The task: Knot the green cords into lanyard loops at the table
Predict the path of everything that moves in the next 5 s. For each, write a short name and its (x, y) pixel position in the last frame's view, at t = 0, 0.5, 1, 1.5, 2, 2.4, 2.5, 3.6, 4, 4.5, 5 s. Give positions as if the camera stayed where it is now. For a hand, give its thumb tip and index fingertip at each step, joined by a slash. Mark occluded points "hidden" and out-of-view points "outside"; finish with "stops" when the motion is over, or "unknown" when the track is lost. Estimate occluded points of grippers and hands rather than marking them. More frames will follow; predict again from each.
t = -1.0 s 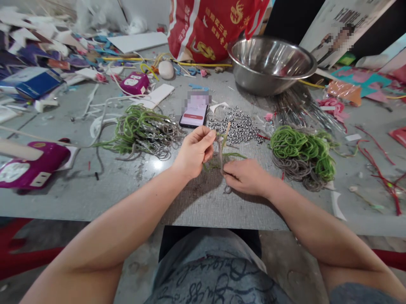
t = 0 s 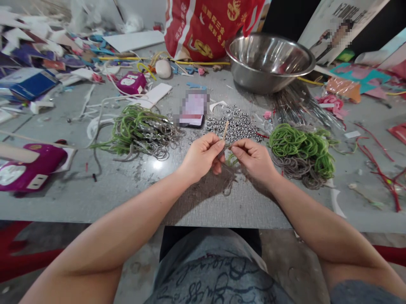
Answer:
green and gray cord lanyard with tan tip: (227, 154) (229, 152) (232, 158) (232, 163) (231, 158) (228, 145) (226, 142) (222, 155) stops
left hand: (226, 143)/(221, 150) (227, 145)/(221, 153) (236, 155)/(229, 157) (234, 166)/(229, 169) (232, 165)/(226, 168) (231, 161)/(224, 168) (230, 158)/(223, 165) (200, 177)/(203, 175) (210, 182)/(218, 184) (209, 189)/(205, 194) (216, 181)/(218, 177)
right hand: (231, 150)/(229, 151) (234, 147)/(232, 146) (236, 142)/(236, 148) (237, 147)/(236, 154) (243, 138)/(242, 144) (235, 124)/(235, 129) (232, 123)/(232, 127) (249, 176)/(252, 170) (230, 188)/(224, 181) (234, 194)/(236, 193) (230, 181)/(237, 180)

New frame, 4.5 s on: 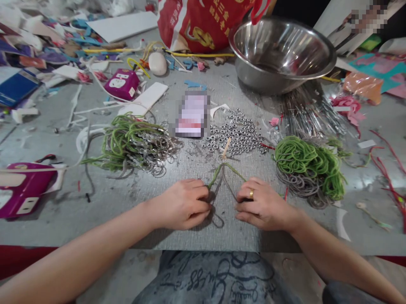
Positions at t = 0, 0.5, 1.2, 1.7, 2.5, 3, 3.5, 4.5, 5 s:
left hand: (209, 210)/(205, 213) (217, 202)/(218, 195) (219, 219)/(226, 212) (223, 211)/(225, 199) (211, 197)/(210, 200) (221, 190)/(214, 188) (214, 185)/(211, 188) (224, 189)/(226, 174) (223, 188)/(222, 175)
right hand: (235, 215)/(237, 212) (232, 200)/(239, 196) (228, 203)/(228, 205) (225, 222)/(224, 210) (238, 211)/(243, 208) (240, 191)/(236, 186) (232, 192)/(226, 177) (239, 152)/(233, 152) (217, 139)/(212, 135)

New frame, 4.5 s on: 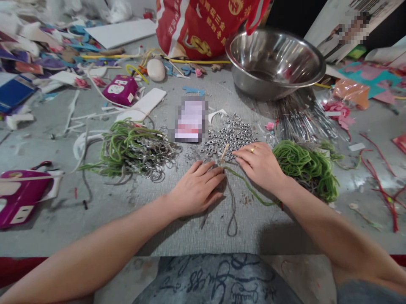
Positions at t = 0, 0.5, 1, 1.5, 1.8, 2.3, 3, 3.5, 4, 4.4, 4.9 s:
left hand: (222, 193)/(224, 178) (222, 192)/(220, 179) (221, 190)/(220, 179) (220, 190)/(220, 181) (219, 189)/(219, 183) (215, 184)/(219, 179) (228, 190)/(229, 178) (223, 183)/(221, 191) (225, 182)/(219, 190) (222, 179)/(217, 189) (224, 184)/(225, 181)
right hand: (237, 156)/(231, 156) (215, 143)/(210, 140) (219, 140)/(219, 143) (223, 178)/(224, 180) (222, 175)/(225, 177) (252, 177)/(252, 179) (241, 174)/(246, 177) (243, 166)/(244, 166) (228, 187)/(218, 180) (232, 184)/(228, 186) (232, 182)/(229, 183)

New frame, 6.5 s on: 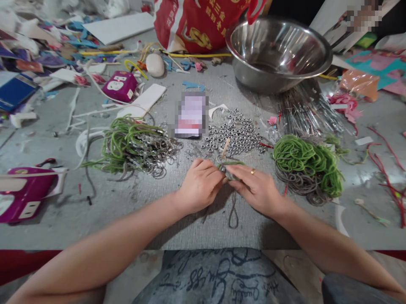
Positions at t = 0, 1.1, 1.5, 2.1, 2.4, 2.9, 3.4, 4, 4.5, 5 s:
left hand: (226, 177)/(219, 184) (211, 173)/(220, 166) (212, 173)/(219, 166) (218, 181)/(217, 179) (211, 178)/(213, 176) (209, 181)/(211, 181) (209, 185)/(210, 184) (208, 183)/(207, 183) (207, 170)/(202, 171) (208, 185)/(206, 190)
right hand: (231, 181)/(224, 171) (232, 177)/(229, 179) (233, 178)/(229, 180) (231, 177)/(227, 179) (228, 185)/(226, 186) (225, 192)/(224, 191) (225, 193)/(225, 193) (226, 197)/(226, 196) (229, 200)/(229, 200) (234, 183)/(232, 184)

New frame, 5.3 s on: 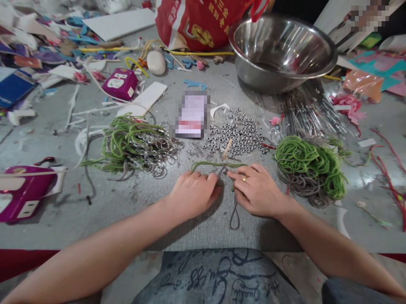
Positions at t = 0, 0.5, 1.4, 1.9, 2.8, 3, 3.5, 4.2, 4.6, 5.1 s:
left hand: (215, 186)/(208, 186) (206, 185)/(204, 189) (225, 185)/(221, 175) (225, 185)/(217, 189) (219, 174)/(215, 176) (215, 172)/(215, 174) (219, 173)/(217, 173) (220, 173)/(217, 176) (219, 175)/(215, 177) (202, 176)/(198, 181)
right hand: (235, 189)/(232, 188) (235, 191)/(229, 189) (234, 181)/(231, 183) (230, 184)/(229, 186) (231, 173)/(230, 176) (229, 173)/(228, 175) (228, 172)/(227, 175) (226, 175)/(225, 172) stops

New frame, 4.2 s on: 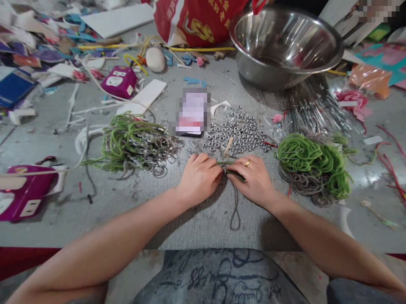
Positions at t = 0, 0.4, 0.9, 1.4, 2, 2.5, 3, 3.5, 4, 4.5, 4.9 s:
left hand: (221, 172)/(217, 175) (220, 173)/(216, 176) (202, 175)/(198, 180) (189, 180)/(187, 178) (182, 180)/(185, 177) (186, 160)/(187, 161) (216, 168)/(215, 167) (223, 184)/(235, 168) (226, 178)/(224, 182) (224, 178)/(223, 181) (219, 173)/(218, 179)
right hand: (227, 173)/(225, 170) (227, 174)/(223, 170) (227, 174)/(225, 172) (227, 175)/(225, 170) (215, 206)/(207, 183) (216, 206)/(207, 184) (221, 187)/(224, 180) (230, 176)/(229, 179) (232, 174)/(232, 183) (231, 175)/(231, 178) (227, 175)/(226, 170)

